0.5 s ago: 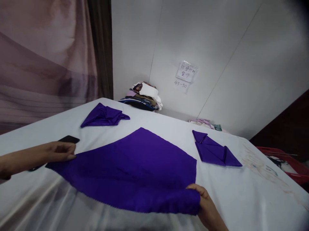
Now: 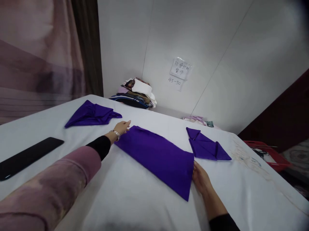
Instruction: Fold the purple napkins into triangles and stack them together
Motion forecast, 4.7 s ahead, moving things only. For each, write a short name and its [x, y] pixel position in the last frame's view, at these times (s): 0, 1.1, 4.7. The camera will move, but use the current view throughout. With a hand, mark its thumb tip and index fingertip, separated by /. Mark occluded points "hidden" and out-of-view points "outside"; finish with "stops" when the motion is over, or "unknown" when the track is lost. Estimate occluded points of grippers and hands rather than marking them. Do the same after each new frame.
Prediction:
purple cloth napkin: [157, 157] [154, 159] [146, 156]
left hand: [130, 126]/[129, 126] [117, 140]/[115, 141] unknown
right hand: [192, 162]/[191, 159] [186, 166]/[190, 157] [178, 178]/[171, 171]

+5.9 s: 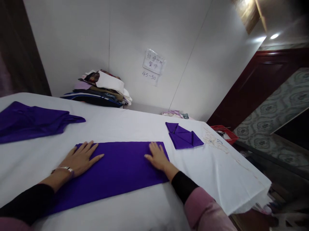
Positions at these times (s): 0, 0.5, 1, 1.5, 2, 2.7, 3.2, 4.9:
left hand: [98, 156]/[98, 146] [105, 156]/[99, 145] [88, 167]/[81, 155] [91, 168]/[80, 156] [95, 168]/[85, 155] [93, 188]/[95, 165] [45, 221]/[77, 192] [65, 176]/[55, 167]
right hand: [147, 156]/[151, 145] [150, 166]/[152, 154] [164, 172]/[164, 160] [157, 171]/[157, 159] [141, 178]/[142, 161] [166, 173]/[167, 160] [123, 206]/[125, 178] [128, 202]/[128, 178]

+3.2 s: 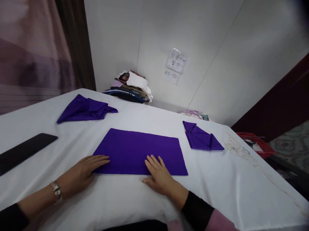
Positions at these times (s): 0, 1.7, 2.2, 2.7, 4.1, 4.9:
purple cloth napkin: [141, 151] [142, 152] [151, 151] [163, 153] stops
left hand: [94, 174]/[111, 162] [105, 148]/[99, 141] [138, 130]/[134, 117] [178, 143]/[175, 132] [156, 149]/[154, 141] [156, 146]/[155, 138]
right hand: [142, 181]/[144, 161] [146, 180]/[146, 162] [155, 160]/[154, 149] [184, 145]/[175, 144] [182, 161]/[180, 152] [151, 167]/[154, 152]

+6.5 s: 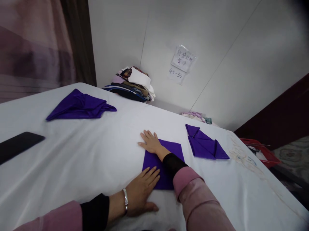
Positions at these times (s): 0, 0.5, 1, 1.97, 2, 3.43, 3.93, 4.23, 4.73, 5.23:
purple cloth napkin: [163, 162] [163, 162] [163, 162] [163, 162] [163, 162] [163, 162] [164, 160] [141, 159] [133, 157] [133, 157]
left hand: [160, 213]/[162, 178] [159, 210]/[162, 177] [155, 153]/[155, 144] [160, 166]/[159, 152] [159, 167]/[159, 153] [142, 155]/[148, 145] [147, 143]/[151, 145] [114, 149]/[118, 149] [132, 196]/[140, 169] [133, 198]/[139, 172]
right hand: [138, 143]/[141, 133] [144, 134]/[147, 127] [156, 146]/[159, 138] [155, 176]/[160, 157] [155, 176]/[160, 157] [168, 192]/[171, 172] [160, 190]/[159, 173] [155, 186]/[154, 168] [127, 207]/[132, 176] [162, 170]/[163, 157]

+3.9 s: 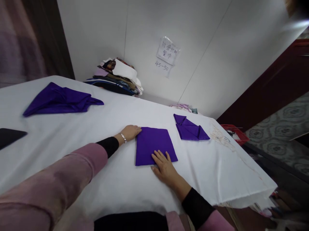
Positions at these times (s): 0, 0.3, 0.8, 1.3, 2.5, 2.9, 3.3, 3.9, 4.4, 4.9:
purple cloth napkin: [154, 145] [133, 145] [125, 144] [125, 144] [127, 148] [127, 143] [126, 141] stops
left hand: [138, 132]/[142, 134] [106, 139]/[109, 139] [128, 174]/[133, 153] [129, 175]/[133, 155] [124, 164]/[127, 152] [117, 165]/[125, 156] [111, 156]/[119, 146] [129, 164]/[135, 160] [127, 138]/[128, 133] [136, 158]/[139, 153]
right hand: [153, 168]/[151, 155] [148, 165]/[146, 151] [124, 181]/[126, 159] [153, 153]/[154, 142] [153, 146]/[151, 142] [156, 146]/[152, 145] [150, 151]/[145, 152] [156, 141]/[154, 139] [155, 137]/[153, 135] unknown

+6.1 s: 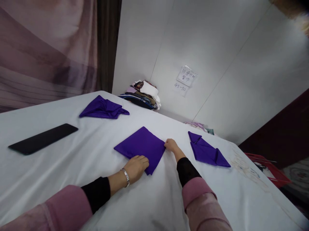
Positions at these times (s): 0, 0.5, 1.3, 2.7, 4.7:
purple cloth napkin: [143, 148] [152, 163] [153, 165] [144, 158] [141, 158]
left hand: [145, 167]/[147, 171] [125, 173]/[133, 175] [142, 183]/[148, 174] [126, 187]/[125, 187] [126, 173]/[120, 175]
right hand: [165, 145]/[166, 145] [174, 180]/[172, 173] [179, 182]/[170, 176] [143, 145]/[141, 140] [141, 143]/[140, 139]

